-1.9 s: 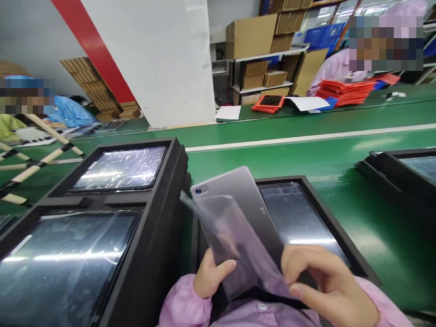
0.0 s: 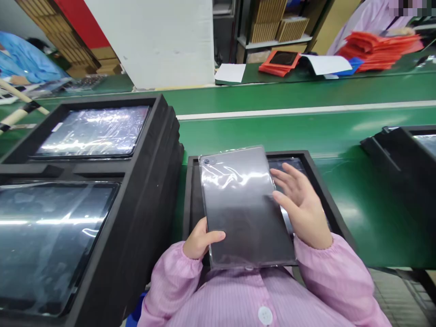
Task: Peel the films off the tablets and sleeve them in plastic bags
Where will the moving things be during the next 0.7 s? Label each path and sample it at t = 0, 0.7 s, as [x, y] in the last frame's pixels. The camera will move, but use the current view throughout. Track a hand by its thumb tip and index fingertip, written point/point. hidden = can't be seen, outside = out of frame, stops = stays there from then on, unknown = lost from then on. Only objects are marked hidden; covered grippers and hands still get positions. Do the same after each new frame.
grey tablet with black screen: [243, 207] [224, 206]
clear plastic film: [243, 205] [224, 206]
left hand: [228, 233]/[229, 220] [187, 208]/[196, 192]
right hand: [271, 191]/[278, 168] [260, 255]/[233, 228]

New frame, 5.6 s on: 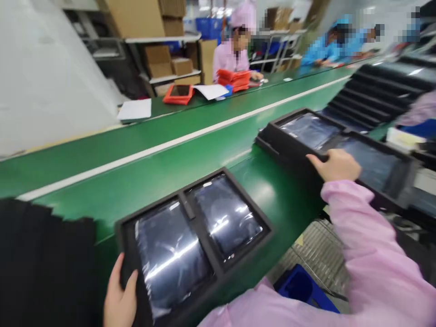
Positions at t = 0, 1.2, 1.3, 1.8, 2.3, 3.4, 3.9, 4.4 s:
clear plastic film: [170, 257] [182, 248] [181, 248] [205, 225] [213, 225] [185, 268] [178, 258] [166, 254]
left hand: [132, 264]/[123, 252] [130, 238]/[120, 226] [130, 237]/[120, 225] [128, 237]/[118, 224] [126, 237]/[119, 221] [130, 257]/[128, 237] [145, 250]/[130, 231] [145, 238]/[135, 225]
right hand: [308, 158]/[322, 157] [174, 210]/[179, 208] [175, 207]/[182, 204] [175, 193]/[192, 193] [182, 196]/[191, 195] [184, 231]/[185, 234] [175, 208]/[171, 208] [157, 216]/[151, 216]

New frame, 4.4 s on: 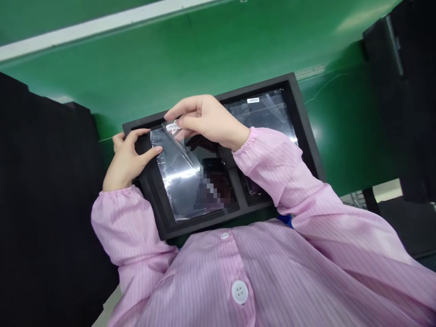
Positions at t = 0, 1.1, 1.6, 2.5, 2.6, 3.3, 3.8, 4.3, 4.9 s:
clear plastic film: [183, 171] [81, 128] [191, 155] [197, 165] [183, 176] [167, 183] stops
clear plastic film: [266, 123] [266, 123] [266, 123] [266, 123] [266, 123] [266, 123] [266, 123] [248, 166] [277, 162]
left hand: [161, 149]/[149, 130] [159, 149]/[149, 131] [161, 148]/[147, 128] [210, 204]/[216, 183] [206, 212]/[215, 193] [210, 171]/[209, 158] [211, 168]/[211, 155] [206, 167]/[211, 156] [201, 168]/[211, 156]
right hand: [175, 125]/[166, 120] [183, 106]/[178, 101] [307, 46]/[308, 14] [286, 133]/[294, 117] unknown

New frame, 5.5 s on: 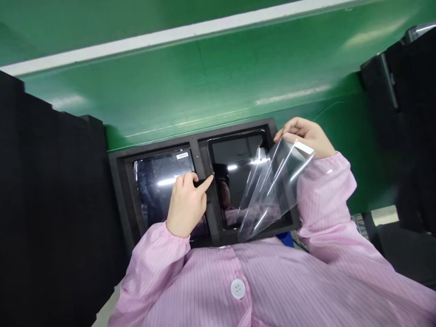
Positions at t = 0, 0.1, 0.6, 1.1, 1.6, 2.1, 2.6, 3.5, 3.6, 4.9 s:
grey tablet with black screen: [245, 179] [245, 179] [245, 179] [245, 179] [245, 179] [245, 179] [245, 179] [245, 179] [245, 179] [292, 223]
clear plastic film: [274, 186] [275, 186] [276, 188] [273, 191] [278, 191] [277, 190] [276, 189] [257, 198] [261, 198] hidden
left hand: [198, 188]/[212, 176] [197, 188]/[213, 174] [195, 190]/[213, 184] [198, 188]/[212, 181] [194, 190]/[213, 179] [193, 189]/[212, 174] [202, 193]/[213, 178] [213, 196]/[214, 180] [217, 196]/[216, 179] [248, 258]/[252, 241]
right hand: [280, 135]/[285, 135] [280, 135]/[285, 135] [281, 136]/[284, 135] [279, 136]/[284, 135] [279, 136]/[284, 135] [278, 136]/[284, 135] [277, 137]/[282, 135] [275, 144]/[279, 136] [272, 150]/[273, 137] [408, 196]/[348, 188]

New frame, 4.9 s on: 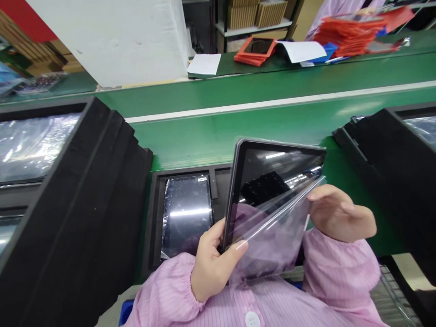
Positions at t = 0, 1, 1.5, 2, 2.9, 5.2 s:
grey tablet with black screen: [271, 209] [247, 236] [271, 223] [275, 216] [281, 204] [244, 221]
clear plastic film: [271, 232] [257, 239] [275, 232] [277, 232] [279, 231] [256, 228]
left hand: [247, 238]/[249, 227] [196, 173]/[218, 162] unknown
right hand: [334, 198]/[310, 199] [291, 234]/[272, 226] [302, 237]/[294, 223] unknown

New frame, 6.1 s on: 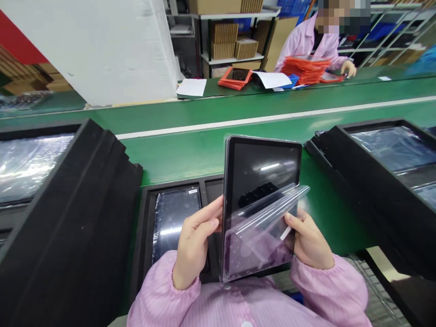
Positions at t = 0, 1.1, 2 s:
grey tablet with black screen: [262, 207] [237, 219] [235, 217]
clear plastic film: [264, 231] [245, 226] [217, 244]
left hand: [218, 218]/[223, 195] [230, 237]/[220, 206] [205, 212]/[202, 221]
right hand: [282, 212]/[277, 212] [256, 215]/[259, 197] [256, 195]/[256, 207]

